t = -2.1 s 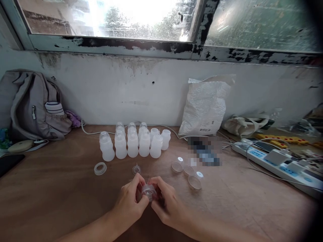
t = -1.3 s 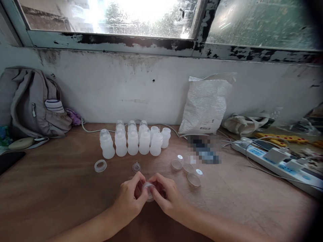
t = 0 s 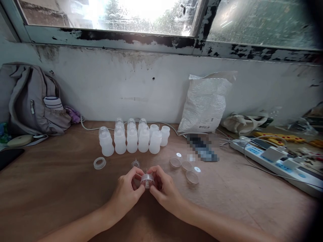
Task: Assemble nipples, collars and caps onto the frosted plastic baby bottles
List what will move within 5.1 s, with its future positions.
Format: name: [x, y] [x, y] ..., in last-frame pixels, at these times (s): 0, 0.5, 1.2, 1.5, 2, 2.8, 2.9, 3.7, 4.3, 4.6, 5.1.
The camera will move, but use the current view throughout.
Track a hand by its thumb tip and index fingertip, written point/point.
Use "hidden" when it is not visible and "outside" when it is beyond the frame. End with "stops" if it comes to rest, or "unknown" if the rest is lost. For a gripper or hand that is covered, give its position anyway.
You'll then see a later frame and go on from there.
clear nipple with screw collar: [147, 180] [148, 180] [146, 187] [146, 182] [146, 183] [147, 185] [147, 185] [141, 185] [148, 179] [146, 182] [141, 178]
left hand: [145, 183]/[145, 180] [144, 182]/[145, 179] [144, 185]/[142, 187] [143, 187]/[143, 180] [142, 188]/[142, 183] [145, 182]/[143, 184] [145, 182]/[142, 184] [143, 184]/[145, 180] [151, 188]/[142, 163] [146, 176]/[146, 174] [139, 169]/[144, 174]
right hand: [154, 187]/[149, 178] [152, 182]/[150, 178] [150, 184]/[152, 186] [154, 188]/[149, 181] [154, 189]/[150, 184] [152, 185]/[151, 183] [151, 184]/[150, 183] [150, 191]/[145, 185] [153, 182]/[152, 176] [153, 186]/[147, 177] [169, 126]/[164, 122]

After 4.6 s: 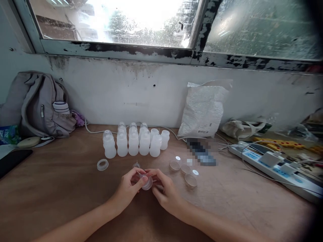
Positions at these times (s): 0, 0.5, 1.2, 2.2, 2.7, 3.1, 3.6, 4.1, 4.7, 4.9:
clear nipple with screw collar: [146, 182] [141, 179] [137, 178] [134, 173] [141, 176] stops
frosted plastic baby bottle: [154, 134] [154, 134] [155, 129] [141, 185] [140, 189] stops
left hand: [147, 176]/[146, 175] [140, 170]/[145, 175] [134, 171]/[138, 172] [128, 167]/[132, 165] [145, 183]/[143, 169] [146, 184]/[139, 164] [141, 190]/[140, 172] [135, 173]/[142, 159] [137, 187]/[144, 170] [136, 187]/[144, 166]
right hand: [153, 187]/[147, 178] [168, 130]/[164, 127] [161, 124]/[161, 125] [145, 195]/[144, 174] [144, 203]/[142, 184] [144, 203]/[142, 185] stops

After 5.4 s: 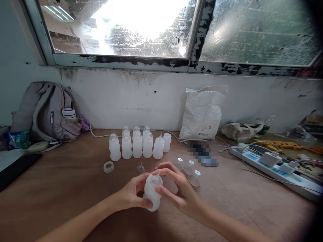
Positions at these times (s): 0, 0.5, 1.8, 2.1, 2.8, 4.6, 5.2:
clear nipple with screw collar: [155, 182] [160, 162] [161, 175] [161, 177] [160, 172] [162, 158] [152, 157]
frosted plastic baby bottle: [152, 197] [144, 182] [145, 185] [145, 187] [145, 185] [154, 170] [147, 170]
left hand: [155, 205]/[160, 179] [149, 179]/[152, 177] [149, 179]/[152, 181] [150, 179]/[153, 182] [148, 174]/[153, 179] [161, 184]/[156, 167] [158, 180]/[151, 168]
right hand: [158, 186]/[154, 177] [165, 161]/[161, 160] [164, 170]/[171, 177] [166, 171]/[178, 179] [166, 164]/[170, 171] [153, 160]/[156, 158] [169, 145]/[165, 150]

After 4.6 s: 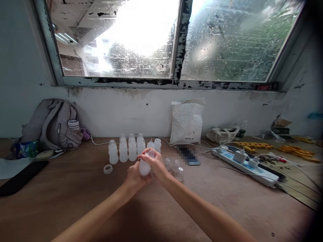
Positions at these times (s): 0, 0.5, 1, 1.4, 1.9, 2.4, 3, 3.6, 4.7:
clear nipple with screw collar: [149, 156] [143, 156] [143, 161] [143, 161] [142, 160] [144, 163] [147, 169] [150, 187] [147, 163]
frosted plastic baby bottle: [145, 167] [136, 158] [135, 160] [133, 159] [132, 158] [133, 160] [134, 165] [136, 186] [127, 163]
clear bottle cap with sticker: [168, 163] [168, 163] [159, 156] [152, 149] [151, 150] [148, 157] [150, 167] [156, 190] [151, 162]
left hand: [149, 176]/[146, 165] [147, 172]/[143, 165] [140, 174]/[138, 169] [136, 170]/[133, 166] [135, 169]/[133, 165] [137, 170]/[134, 166] [139, 177]/[135, 171] [130, 190]/[136, 187] [130, 163]/[131, 166]
right hand: [142, 156]/[144, 155] [155, 146]/[153, 150] [162, 158]/[158, 152] [156, 152]/[152, 145] [156, 150]/[154, 144] [152, 159]/[149, 157] [147, 154]/[144, 167] [154, 179]/[144, 186] [152, 154]/[148, 161]

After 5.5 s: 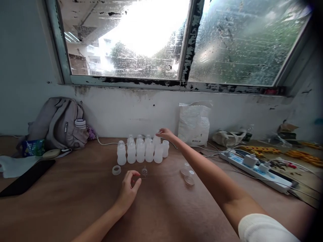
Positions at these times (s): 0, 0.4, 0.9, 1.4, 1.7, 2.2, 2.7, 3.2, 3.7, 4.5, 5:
frosted baby bottle with nipple: [158, 153] [158, 153] [159, 153] [146, 181] [147, 182] [146, 181] [146, 184] [146, 184] [147, 190] [156, 200] [158, 202]
clear bottle cap with sticker: [189, 179] [189, 179] [189, 179] [189, 179] [189, 179] [167, 160] [161, 170] [162, 174] [167, 190] [176, 198] [177, 200]
left hand: [139, 178]/[141, 176] [139, 179]/[141, 178] [141, 181]/[142, 179] [150, 189]/[147, 175] [149, 185]/[149, 181] [148, 184]/[148, 178] [148, 184]/[146, 177] [147, 183]/[144, 176] [146, 182]/[145, 183] [152, 191]/[151, 190] [153, 196]/[153, 193]
right hand: [156, 134]/[158, 133] [155, 138]/[157, 138] [159, 143]/[160, 144] [149, 160]/[151, 162] [176, 165]/[177, 162] [171, 159]/[169, 156] [167, 166]/[163, 164] [167, 171]/[164, 169] [163, 175]/[158, 185] [172, 184]/[168, 194] [177, 188]/[170, 196]

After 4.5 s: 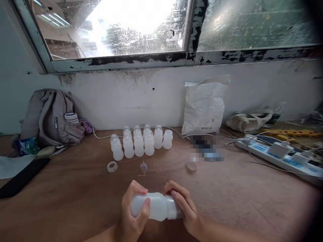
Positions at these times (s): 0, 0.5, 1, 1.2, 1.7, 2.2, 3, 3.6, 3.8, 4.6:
frosted baby bottle with nipple: [152, 206] [155, 212] [154, 189] [152, 186] [155, 186] [152, 184] [159, 148] [159, 144] stops
clear bottle cap with sticker: [178, 207] [180, 212] [174, 186] [169, 174] [168, 179] [152, 171] [160, 138] [160, 135] stops
translucent screw collar ring: [112, 167] [112, 167] [112, 167] [112, 167] [112, 167] [112, 167] [112, 167] [113, 168] [112, 168] [141, 164]
left hand: [147, 198]/[145, 197] [148, 206]/[147, 202] [150, 193]/[147, 184] [150, 195]/[150, 180] [151, 197]/[151, 176] [154, 199]/[152, 182] [139, 185]/[142, 173] [116, 169]/[114, 164] [114, 168]/[113, 165] [144, 169]/[143, 159]
right hand: [173, 190]/[167, 201] [180, 195]/[170, 204] [170, 171]/[169, 175] [172, 166]/[168, 173] [174, 171]/[159, 173] [153, 200]/[148, 178] [159, 153]/[161, 146] [160, 151]/[164, 148] [162, 150]/[162, 151] [147, 171]/[142, 163]

